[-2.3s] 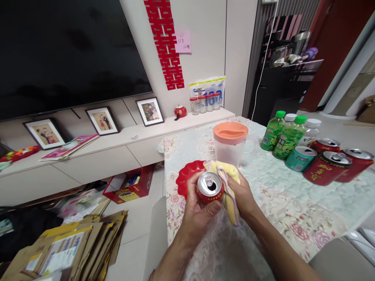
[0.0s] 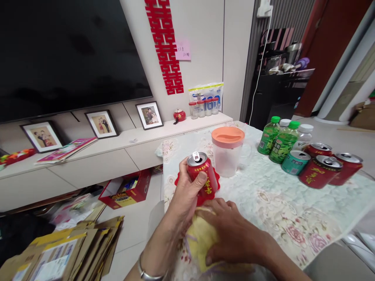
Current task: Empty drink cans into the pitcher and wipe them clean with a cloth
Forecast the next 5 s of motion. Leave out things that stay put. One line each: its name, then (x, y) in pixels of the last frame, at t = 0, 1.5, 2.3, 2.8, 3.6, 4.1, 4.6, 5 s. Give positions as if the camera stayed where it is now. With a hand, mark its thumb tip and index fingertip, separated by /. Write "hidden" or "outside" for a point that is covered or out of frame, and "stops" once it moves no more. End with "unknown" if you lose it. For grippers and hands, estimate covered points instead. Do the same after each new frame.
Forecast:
red drink can: (202, 176) (296, 185) (325, 189) (353, 192) (353, 182) (350, 184) stops
yellow cloth: (202, 237) (208, 222) stops
left hand: (206, 169)/(196, 159) (260, 208)/(246, 188) (263, 215)/(252, 197) (261, 216)/(252, 198) (260, 218)/(255, 200) (262, 220)/(258, 202) (261, 222)/(262, 203) (262, 216)/(271, 199)
right hand: (208, 258)/(195, 218) (285, 183)/(297, 169) (309, 188)/(325, 175) (334, 189)/(359, 187) (337, 183)/(360, 174) (348, 193)/outside (316, 187)/(333, 175) (260, 195)/(252, 184)

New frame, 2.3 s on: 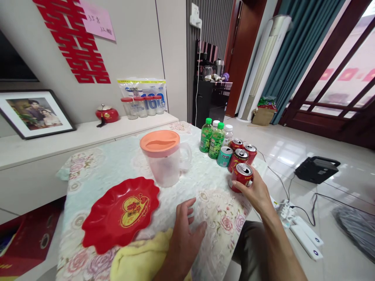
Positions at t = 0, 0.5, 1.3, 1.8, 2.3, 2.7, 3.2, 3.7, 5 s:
red drink can: (241, 178) (255, 175) (254, 167) stops
yellow cloth: (144, 260) (144, 260) (144, 260) (144, 260) (144, 260) (144, 260) outside outside outside
left hand: (202, 222)/(194, 203) (201, 223)/(194, 204) (201, 225)/(197, 206) (201, 227)/(199, 207) (201, 231)/(201, 208) (198, 230)/(203, 209) (152, 261)/(162, 250) (137, 259)/(141, 233) (83, 271)/(29, 255)
right hand: (233, 179)/(242, 165) (246, 175)/(257, 169) (247, 169)/(257, 159) (253, 175)/(269, 161) (236, 178)/(244, 165) (198, 202)/(191, 191) (163, 264)/(157, 260) (160, 230)/(156, 231) (164, 221)/(155, 201)

